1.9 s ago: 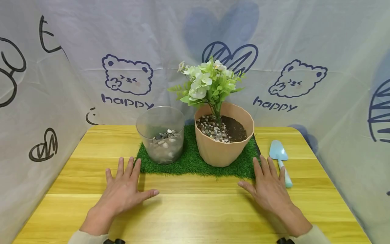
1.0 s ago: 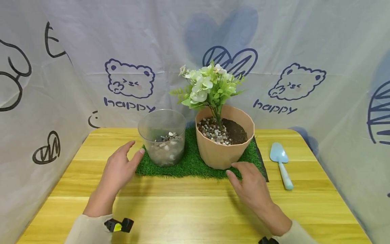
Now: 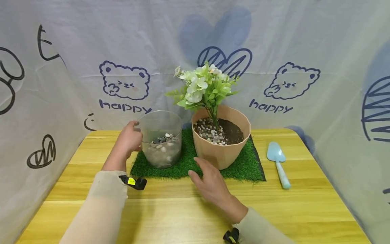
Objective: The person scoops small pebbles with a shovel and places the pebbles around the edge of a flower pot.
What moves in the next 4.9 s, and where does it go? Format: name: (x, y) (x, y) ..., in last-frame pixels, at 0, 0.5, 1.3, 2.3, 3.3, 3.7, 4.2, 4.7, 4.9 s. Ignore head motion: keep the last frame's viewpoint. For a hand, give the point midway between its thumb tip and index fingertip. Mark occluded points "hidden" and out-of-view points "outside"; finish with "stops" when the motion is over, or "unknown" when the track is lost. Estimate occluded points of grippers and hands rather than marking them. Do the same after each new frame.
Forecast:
clear plastic container of pebbles: (161, 140) (161, 140) (166, 156) (185, 178) (201, 188) (203, 188) stops
left hand: (140, 128) (139, 128) (145, 133) (161, 156) (177, 167) (183, 175) (188, 166) (186, 162) (187, 162)
right hand: (191, 161) (185, 160) (186, 162) (202, 181) (219, 189) (221, 188) (221, 188) (225, 187) (236, 182)

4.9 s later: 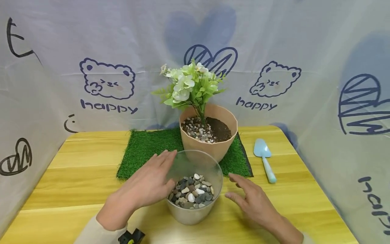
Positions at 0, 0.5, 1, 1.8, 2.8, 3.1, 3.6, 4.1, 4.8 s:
small light blue shovel: (264, 157) (264, 157) (264, 157) (263, 156) (266, 155) (266, 154) (277, 143) (219, 164) (204, 179)
right hand: (224, 179) (249, 163) (262, 161) (263, 173) (268, 159) (271, 155) (291, 146) (233, 164) (211, 172)

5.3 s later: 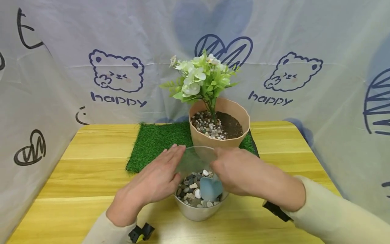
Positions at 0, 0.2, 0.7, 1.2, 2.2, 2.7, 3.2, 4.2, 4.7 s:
small light blue shovel: (216, 182) (215, 183) (207, 187) (207, 191) (208, 190) (211, 187) (215, 186) (245, 145) (255, 115)
scoopful of small pebbles: hidden hidden hidden hidden (192, 201) (190, 197) (192, 194) (219, 143) (234, 112)
right hand: (221, 173) (222, 173) (214, 178) (213, 182) (215, 180) (222, 173) (229, 172) (265, 140) (265, 115)

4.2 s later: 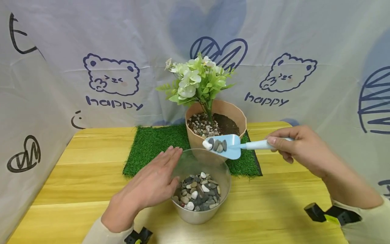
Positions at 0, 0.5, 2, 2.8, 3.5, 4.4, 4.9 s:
small light blue shovel: (241, 146) (251, 116) (239, 115) (232, 149) (208, 170) (206, 169) (203, 172)
scoopful of small pebbles: (215, 145) (230, 114) (222, 119) stops
right hand: (262, 141) (261, 116) (251, 111) (248, 144) (217, 168) (217, 169) (213, 170)

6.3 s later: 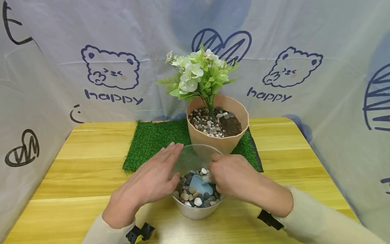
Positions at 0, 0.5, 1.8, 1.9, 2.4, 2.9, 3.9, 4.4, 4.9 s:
small light blue shovel: (205, 181) (208, 187) (208, 187) (209, 187) (206, 187) (206, 188) (207, 184) (212, 182) (221, 175)
scoopful of small pebbles: hidden hidden hidden hidden (193, 200) (192, 200) (185, 198) (186, 196) (192, 186)
right hand: (212, 175) (213, 176) (215, 177) (215, 177) (213, 177) (212, 178) (216, 169) (227, 167) (237, 160)

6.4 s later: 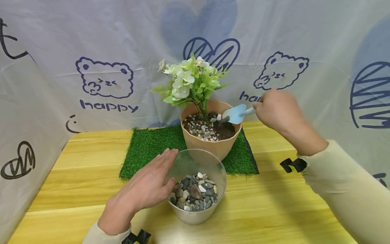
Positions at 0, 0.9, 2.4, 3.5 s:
small light blue shovel: (245, 113) (219, 149) (195, 178) (199, 189)
scoopful of small pebbles: (222, 119) (215, 124) stops
right hand: (252, 110) (231, 145) (202, 172) (204, 180)

